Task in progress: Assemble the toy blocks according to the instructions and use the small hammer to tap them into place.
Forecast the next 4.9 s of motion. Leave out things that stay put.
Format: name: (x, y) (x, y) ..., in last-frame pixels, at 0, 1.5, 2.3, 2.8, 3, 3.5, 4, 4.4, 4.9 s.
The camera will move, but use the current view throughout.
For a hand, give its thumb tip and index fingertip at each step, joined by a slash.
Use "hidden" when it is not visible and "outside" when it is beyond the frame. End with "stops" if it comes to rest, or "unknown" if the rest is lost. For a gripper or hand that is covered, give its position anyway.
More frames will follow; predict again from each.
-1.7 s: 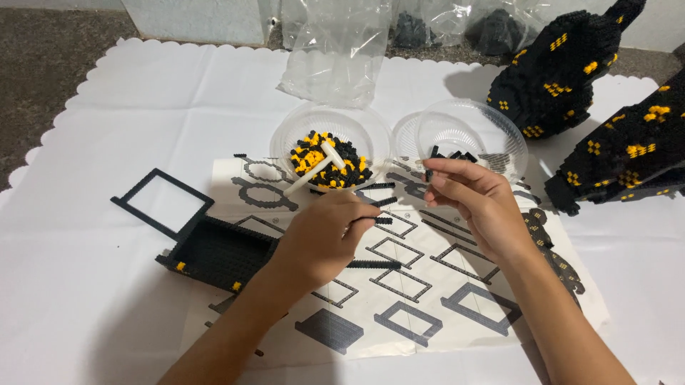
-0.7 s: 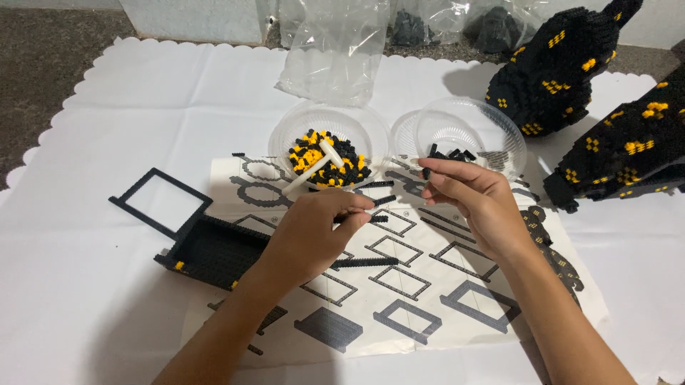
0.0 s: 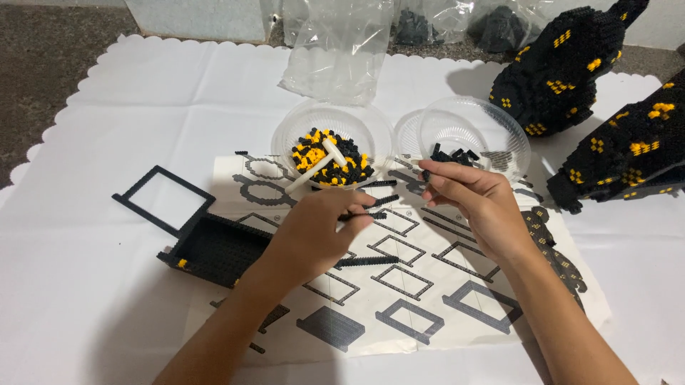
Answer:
small black brick: (426, 176) (389, 208) (388, 213) (387, 216) (387, 218) (384, 222) hidden hidden hidden
left hand: (365, 210)/(370, 200) (373, 206)/(385, 199) (373, 208)/(386, 203) (373, 209)/(384, 207) (373, 212)/(382, 211) (373, 215)/(381, 218) (375, 215)/(383, 222) (374, 219)/(381, 218) (379, 222)/(378, 213)
right hand: (437, 182)/(425, 165) (397, 216)/(391, 196) (395, 223)/(391, 197) (393, 228)/(388, 198) (392, 231)/(388, 197) (386, 233)/(382, 199) (385, 234)/(380, 201) (381, 234)/(377, 205) (393, 228)/(386, 201)

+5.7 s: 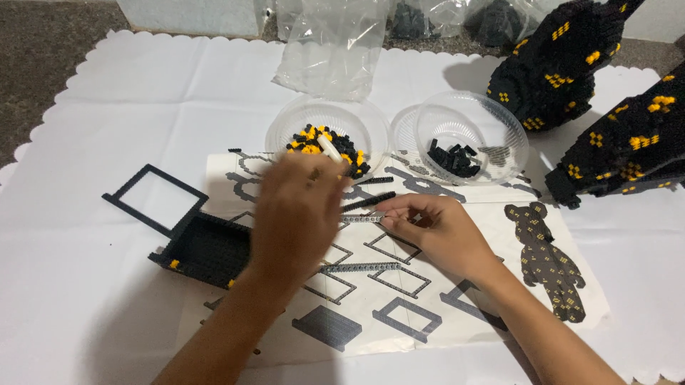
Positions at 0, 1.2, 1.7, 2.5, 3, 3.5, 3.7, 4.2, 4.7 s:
small white toy hammer: (320, 158) (354, 225) (358, 229) (351, 245) (348, 212) (359, 229) (341, 215) (315, 226) (312, 272)
black U-shaped block frame: (351, 244) (350, 252) (345, 252) (348, 256) (357, 251) (368, 253) stops
left hand: (349, 177)/(343, 168) (335, 276)/(337, 266) (338, 285)/(340, 265) (324, 293)/(337, 261) (326, 269)/(330, 240) (337, 283)/(338, 253) (321, 273)/(321, 244) (296, 284)/(297, 259) (293, 326)/(288, 312)
right hand: (389, 230)/(378, 216) (384, 240)/(372, 208) (380, 236)/(373, 199) (382, 236)/(373, 204) (383, 241)/(371, 210) (381, 230)/(383, 228) (384, 230)/(371, 218) stops

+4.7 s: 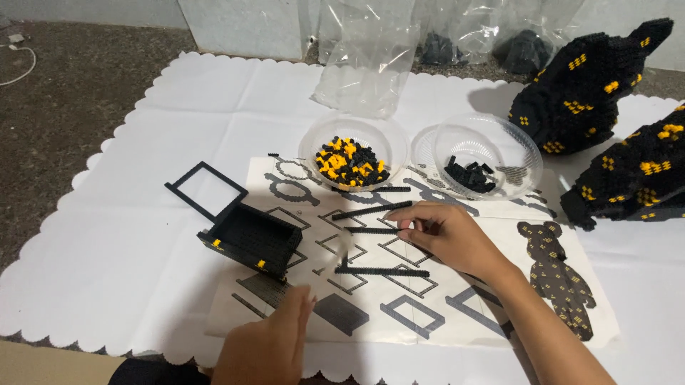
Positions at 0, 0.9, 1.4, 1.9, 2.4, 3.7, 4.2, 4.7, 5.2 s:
small white toy hammer: (331, 265) (383, 271) (398, 277) (393, 234) (362, 231) (358, 218) (400, 228) (403, 235) (402, 237)
left hand: (309, 309)/(306, 298) (356, 315)/(354, 296) (375, 315)/(366, 317) (371, 267)/(370, 257) (337, 275)/(335, 264) (344, 271)/(345, 242) (381, 268)/(376, 247) (384, 272)/(381, 243) (380, 274)/(375, 258)
right hand: (400, 232)/(386, 221) (399, 232)/(387, 220) (408, 227)/(392, 217) (408, 235)/(397, 218) (408, 237)/(398, 217) (409, 238)/(398, 214) (408, 239)/(409, 230) (411, 240)/(398, 205) (411, 241)/(400, 207)

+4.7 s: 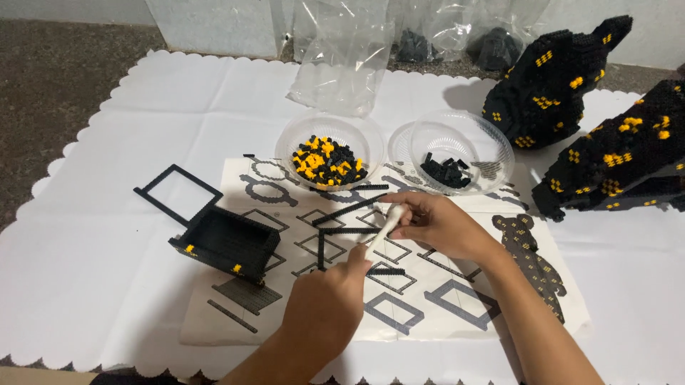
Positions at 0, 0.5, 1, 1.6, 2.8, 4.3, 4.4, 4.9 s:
small white toy hammer: (383, 232) (384, 234) (380, 226) (336, 200) (324, 163) stops
black U-shaped block frame: (359, 251) (360, 251) (359, 252) (362, 250) (375, 218) stops
left hand: (366, 270)/(362, 241) (363, 272)/(358, 256) (359, 264)/(357, 248) (321, 239)/(319, 229) (370, 201)/(370, 191) (367, 192)/(374, 186) stops
right hand: (392, 237)/(378, 202) (392, 237)/(381, 204) (396, 238)/(381, 209) (399, 231)/(379, 204) (419, 209)/(417, 167) (414, 202)/(406, 179) stops

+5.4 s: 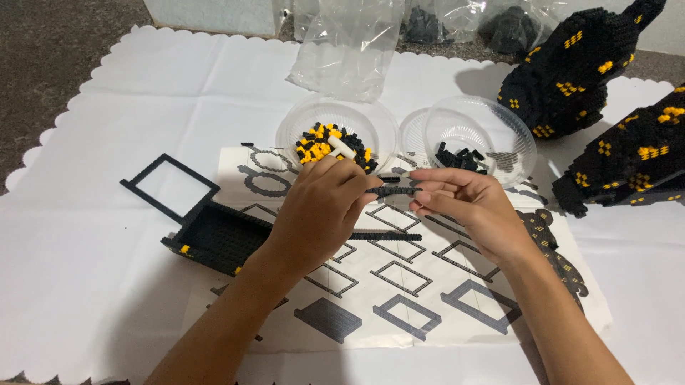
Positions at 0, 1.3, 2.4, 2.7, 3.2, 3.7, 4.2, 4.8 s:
black U-shaped block frame: (375, 214) (380, 213) (399, 238) (404, 238) (401, 239) (389, 239) (372, 257) (357, 234)
small black brick: hidden hidden hidden hidden hidden hidden (480, 160) (413, 194)
clear plastic bowl of black bricks: (479, 142) (479, 142) (487, 146) (488, 152) (492, 160) (482, 152) stops
left hand: (372, 193)/(375, 183) (377, 194)/(383, 178) (375, 208)/(382, 196) (376, 210)/(382, 196) (361, 212)/(370, 201) (357, 218)/(371, 206) (384, 237)/(383, 226) (382, 205)/(388, 197)
right hand: (421, 200)/(415, 176) (434, 193)/(426, 175) (467, 176)/(468, 148) (460, 190)/(460, 151) (472, 192)/(461, 161) (472, 186)/(468, 161) (486, 172)/(478, 148) (417, 213)/(416, 172)

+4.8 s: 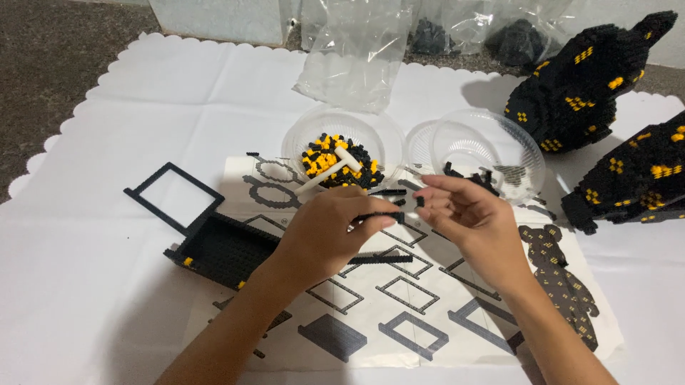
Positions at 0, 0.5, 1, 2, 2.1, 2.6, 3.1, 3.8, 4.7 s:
small black brick: (420, 201) (399, 203) (402, 214) (402, 217) (402, 216) (403, 218) (403, 219) (403, 223) (402, 231)
right hand: (423, 220)/(422, 180) (409, 236)/(404, 197) (404, 240)/(399, 200) (406, 243)/(402, 203) (406, 243)/(402, 203) (406, 243)/(403, 205) (404, 245)/(400, 207) (407, 231)/(404, 198) (407, 226)/(401, 205)

